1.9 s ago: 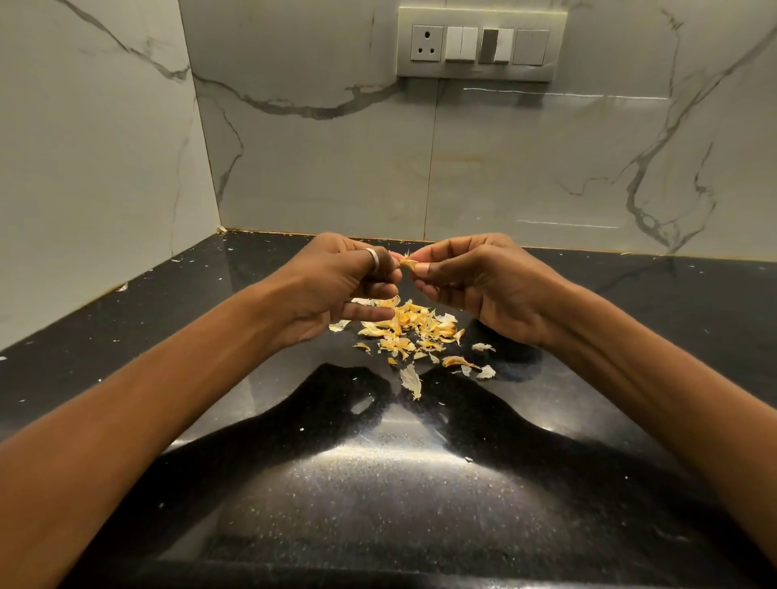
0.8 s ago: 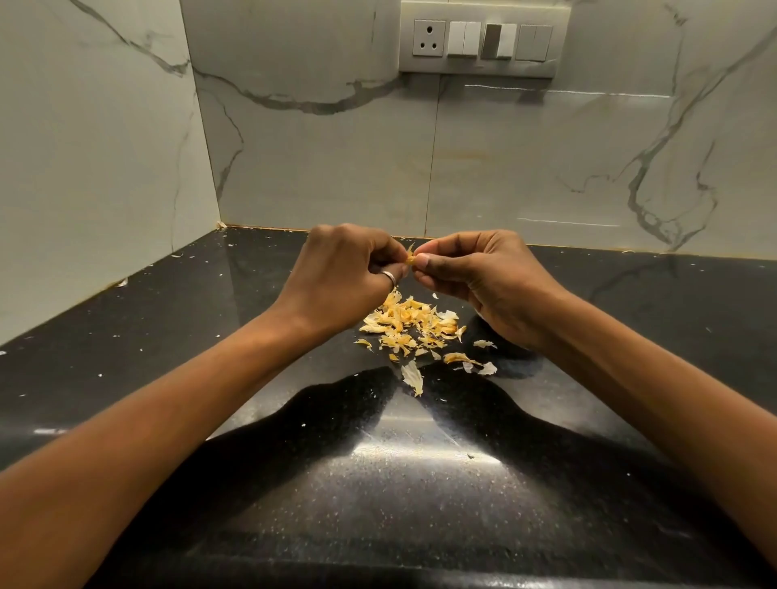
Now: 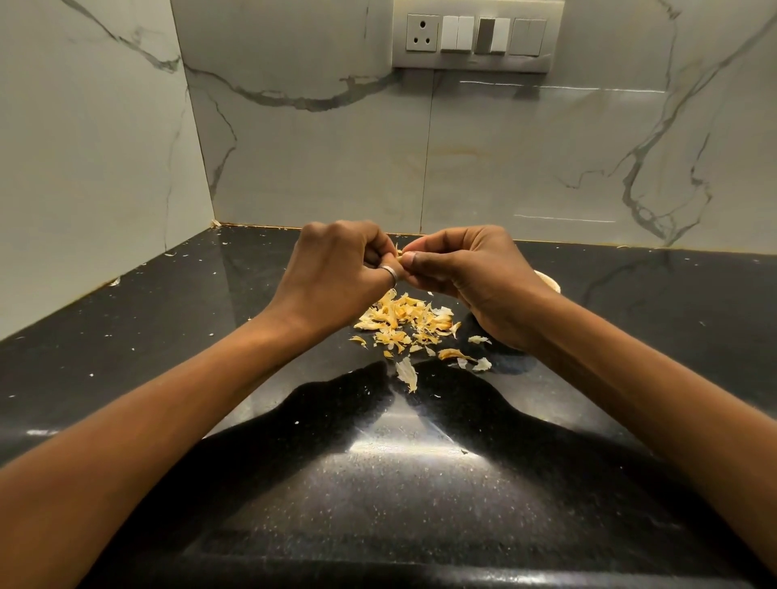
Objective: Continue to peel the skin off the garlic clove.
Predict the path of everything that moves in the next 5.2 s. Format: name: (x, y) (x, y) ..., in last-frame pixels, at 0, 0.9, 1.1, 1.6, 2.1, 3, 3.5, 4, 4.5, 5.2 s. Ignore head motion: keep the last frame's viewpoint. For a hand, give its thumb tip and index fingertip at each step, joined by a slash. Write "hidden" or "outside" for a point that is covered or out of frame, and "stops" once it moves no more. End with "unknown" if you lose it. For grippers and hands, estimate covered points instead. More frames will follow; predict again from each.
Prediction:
small garlic clove: (401, 254) (405, 253) (401, 258) (400, 254) (401, 243) (419, 234) (414, 243) (403, 257) (401, 259) (407, 260)
left hand: (393, 254)/(392, 253) (392, 258)/(397, 260) (387, 263)/(394, 267) (387, 257)/(397, 264) (388, 249)/(398, 251) (383, 250)/(390, 270) (399, 244)/(398, 240) (407, 253)/(399, 251) (407, 254)/(396, 255) (396, 254)/(392, 260)
right hand: (413, 263)/(406, 259) (422, 253)/(414, 251) (418, 258)/(411, 254) (414, 261)/(404, 257) (415, 253)/(403, 243) (430, 243)/(419, 237) (426, 251)/(414, 249) (417, 262)/(405, 261) (414, 266)/(400, 260) (421, 260)/(407, 258)

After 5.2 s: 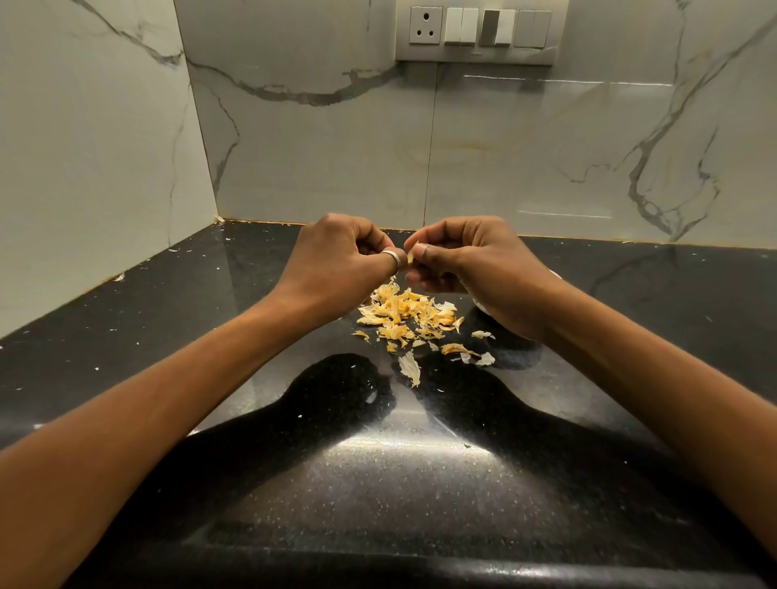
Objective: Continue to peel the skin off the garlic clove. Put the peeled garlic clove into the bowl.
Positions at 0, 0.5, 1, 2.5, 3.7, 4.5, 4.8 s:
left hand: (399, 248)/(395, 255) (399, 239)/(387, 259) (420, 255)/(403, 249) (395, 265)/(389, 267) (381, 276)/(386, 276) (371, 268)/(386, 275) (370, 268)/(387, 274)
right hand: (425, 254)/(410, 252) (428, 247)/(413, 245) (425, 252)/(411, 248) (427, 245)/(420, 248) (487, 250)/(475, 247) (443, 307)/(426, 306) (444, 301)/(425, 305)

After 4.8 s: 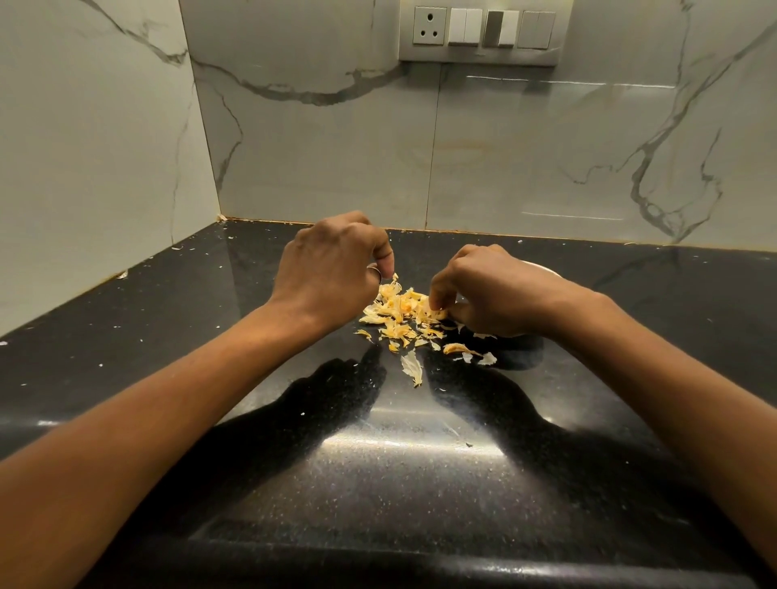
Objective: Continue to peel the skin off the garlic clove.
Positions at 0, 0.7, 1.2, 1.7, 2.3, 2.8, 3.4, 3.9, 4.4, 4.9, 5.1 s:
small garlic clove: hidden hidden hidden hidden hidden hidden hidden (424, 328) (424, 286) (409, 278) (409, 278)
left hand: (373, 267)/(390, 273) (370, 268)/(389, 275) (371, 268)/(390, 276) (372, 267)/(389, 274) (399, 287)/(403, 285) (397, 268)/(396, 271) (394, 283)/(399, 278) (401, 283)/(396, 283) (418, 299)/(426, 284) (410, 279)/(410, 274) (414, 284)/(411, 284)
right hand: (445, 300)/(427, 304) (412, 300)/(397, 286) (417, 307)/(400, 297) (398, 320)/(383, 314) (411, 274)/(406, 280) (414, 281)/(398, 267) (430, 295)/(420, 289) (430, 320)/(422, 320) (418, 298)/(421, 285) (419, 282)/(410, 274) (417, 275)/(408, 272)

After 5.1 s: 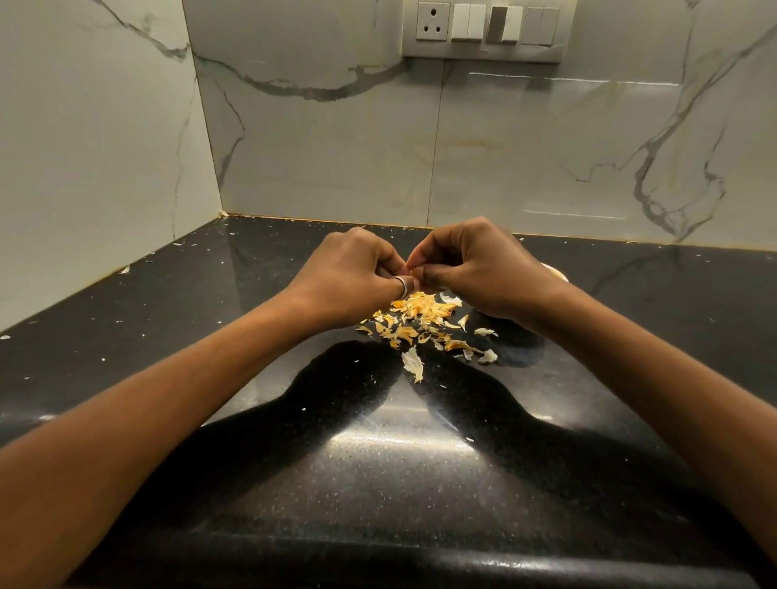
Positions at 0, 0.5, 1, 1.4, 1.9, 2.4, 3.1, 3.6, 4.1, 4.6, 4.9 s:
small garlic clove: (410, 274) (411, 270) hidden hidden hidden (422, 275) (420, 266) (419, 265) (418, 252) (417, 230) (416, 241)
left hand: (416, 281)/(413, 281) (400, 274)/(413, 274) (389, 282)/(409, 274) (403, 281)/(413, 281) (400, 280)/(418, 281) (411, 281)/(418, 276) (412, 270)/(416, 267) (410, 272)/(414, 268) (404, 263)/(413, 255) (404, 240)/(412, 234) (407, 249)/(409, 246)
right hand: (419, 272)/(410, 268) (412, 262)/(414, 269) (403, 272)/(417, 280) (411, 274)/(427, 293) (413, 280)/(419, 296) (418, 277)/(421, 293) (423, 260)/(417, 280) (421, 259)/(416, 279) (420, 254)/(421, 275) (415, 281)/(420, 299) (411, 300)/(424, 302)

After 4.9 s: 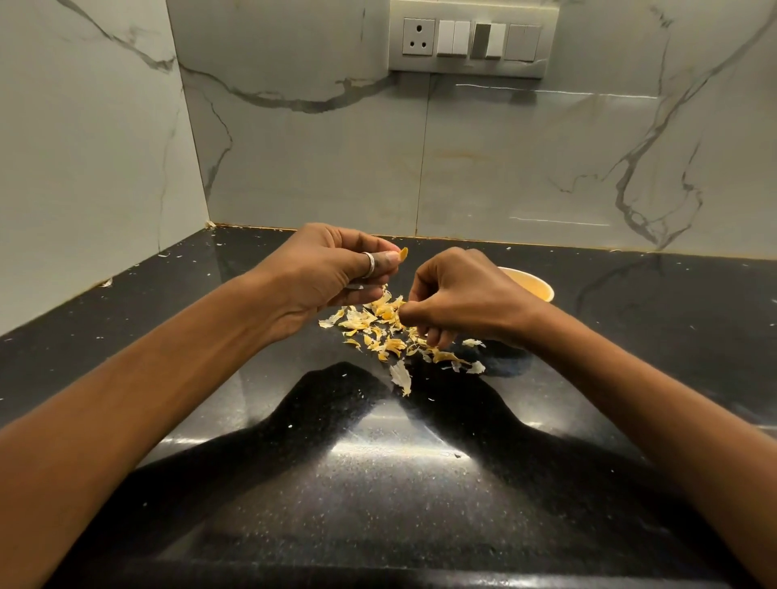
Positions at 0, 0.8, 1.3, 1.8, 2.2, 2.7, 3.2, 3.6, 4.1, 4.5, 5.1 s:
small garlic clove: (403, 254) (395, 263) (401, 258) (396, 273) (394, 279) (393, 282) (390, 279) (389, 273) (391, 275) (398, 275) (402, 276)
left hand: (394, 262)/(397, 259) (382, 277)/(392, 271) (387, 297)/(395, 288) (390, 266)/(396, 274) (387, 271)/(395, 281) (384, 276)/(392, 288) (385, 270)/(390, 289) (382, 263)/(390, 284) (385, 267)/(395, 284) (386, 261)/(396, 279) (379, 264)/(384, 280)
right hand: (399, 312)/(412, 315) (398, 275)/(399, 268) (402, 265)/(402, 265) (397, 275)/(403, 272) (399, 276)/(404, 276) (395, 281)/(400, 283) (391, 282)/(395, 279) (391, 282)/(392, 277) (400, 272)/(393, 280) (407, 271)/(399, 280) (411, 268)/(403, 279)

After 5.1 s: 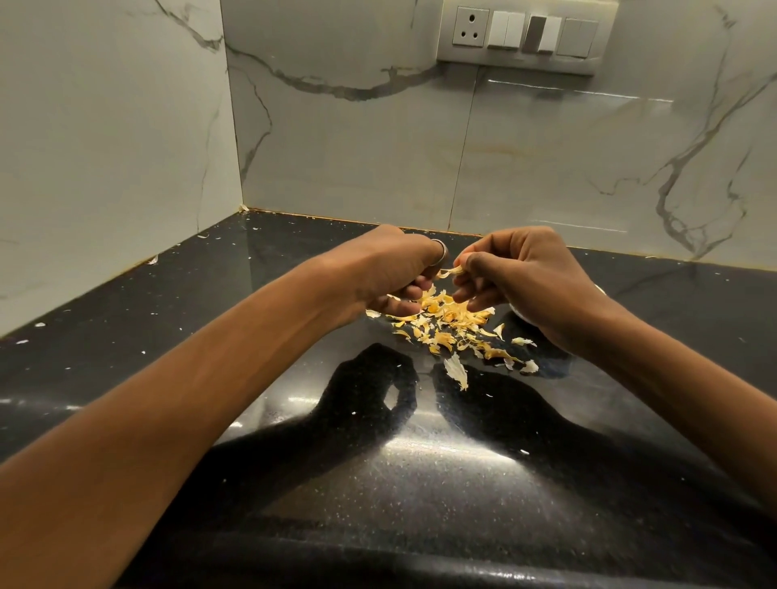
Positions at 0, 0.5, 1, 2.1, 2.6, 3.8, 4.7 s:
left hand: (435, 256)/(440, 272) (425, 254)/(426, 283) (440, 270)/(449, 275) (447, 271)/(447, 271) (433, 262)/(439, 269) (437, 265)/(444, 273) (431, 264)/(437, 277)
right hand: (468, 262)/(459, 273) (465, 264)/(463, 275) (457, 266)/(455, 275) (459, 263)/(447, 271) (450, 271)/(440, 263) (447, 272)/(446, 266) (448, 279)/(451, 275)

